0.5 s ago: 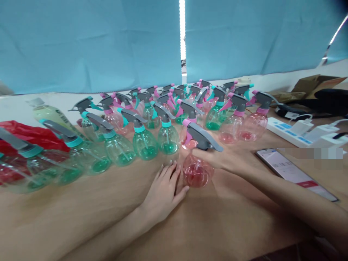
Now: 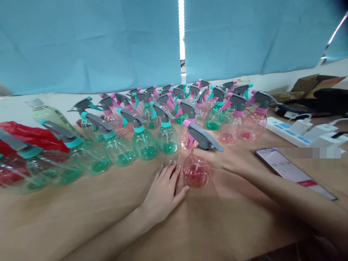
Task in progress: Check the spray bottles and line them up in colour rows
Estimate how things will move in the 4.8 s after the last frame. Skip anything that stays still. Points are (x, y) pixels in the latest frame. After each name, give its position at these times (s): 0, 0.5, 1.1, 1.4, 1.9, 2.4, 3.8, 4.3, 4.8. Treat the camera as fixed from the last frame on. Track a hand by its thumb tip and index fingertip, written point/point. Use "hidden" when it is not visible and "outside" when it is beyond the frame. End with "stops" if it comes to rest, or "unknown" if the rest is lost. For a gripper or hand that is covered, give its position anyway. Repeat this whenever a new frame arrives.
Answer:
pink spray bottle with grey trigger head: (198, 160) (198, 161) (197, 162) (207, 158) (216, 133) (211, 124) stops
pink spray bottle with grey trigger head: (232, 122) (232, 122) (232, 122) (232, 122) (232, 122) (232, 122) (261, 131) (258, 170) (198, 180)
left hand: (187, 186)/(181, 169) (187, 186)/(181, 169) (188, 186)/(183, 170) (187, 185)/(182, 169) (197, 182)/(191, 167) (218, 177)/(212, 162) (233, 173)/(222, 154) unknown
right hand: (192, 148)/(195, 148) (189, 147)/(183, 143) (191, 166)/(191, 145) (204, 165)/(209, 151) (213, 134)/(221, 126) (207, 127)/(213, 114) (243, 131)/(251, 128) (228, 164)/(231, 151) (179, 165)/(182, 154)

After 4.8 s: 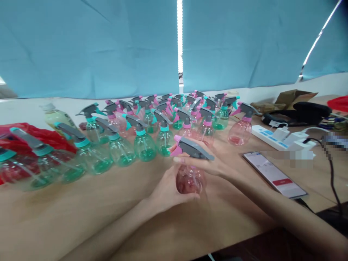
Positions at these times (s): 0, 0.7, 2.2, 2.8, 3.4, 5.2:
pink spray bottle with grey trigger head: (190, 171) (181, 165) (182, 162) (184, 162) stops
left hand: (199, 196)/(190, 160) (184, 191)/(174, 167) (183, 189)/(176, 170) (182, 189)/(177, 172) stops
right hand: (176, 161)/(178, 152) (170, 147)/(171, 150) (175, 148)/(169, 140) (174, 144)/(174, 145) (175, 144)/(174, 147) (185, 147)/(179, 149)

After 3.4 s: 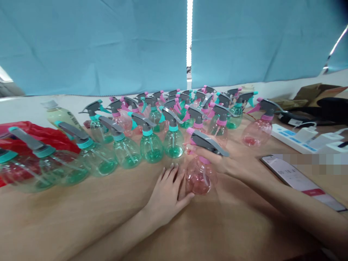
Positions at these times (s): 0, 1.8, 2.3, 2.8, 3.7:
right hand: (190, 148)/(187, 150) (200, 151)/(194, 153) unknown

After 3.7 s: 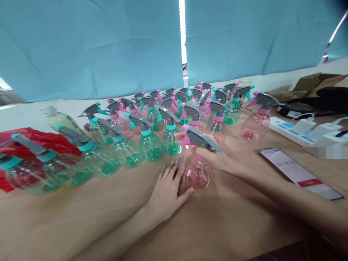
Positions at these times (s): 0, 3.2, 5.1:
right hand: (198, 148)/(184, 144) (191, 147)/(178, 142) unknown

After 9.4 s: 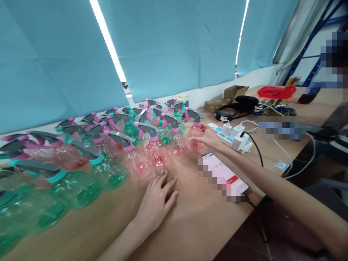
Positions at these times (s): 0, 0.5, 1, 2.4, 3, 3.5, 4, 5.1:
pink spray bottle with grey trigger head: (196, 133) (186, 167) (144, 207) (138, 213) (134, 201) (126, 207) (127, 211) (130, 212)
left hand: (175, 191)/(176, 180) (174, 201)/(163, 175) (157, 231)/(141, 192) (139, 242)/(134, 207) stops
right hand: (190, 138)/(195, 126) (179, 184)/(182, 161) (129, 239)/(134, 201) (123, 193)/(124, 187) (122, 189)/(119, 173) (122, 199)/(103, 182) (123, 201)/(104, 187) (123, 199)/(125, 196)

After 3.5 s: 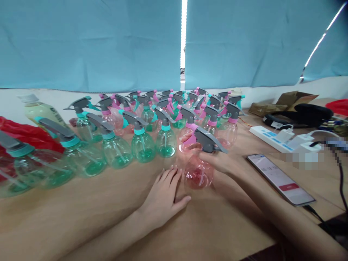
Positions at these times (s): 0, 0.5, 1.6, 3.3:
pink spray bottle with grey trigger head: (200, 162) (202, 165) (205, 166) (206, 166)
right hand: (198, 155)/(182, 138) (201, 157)/(184, 141) (201, 155)/(202, 153) (203, 156)/(205, 155)

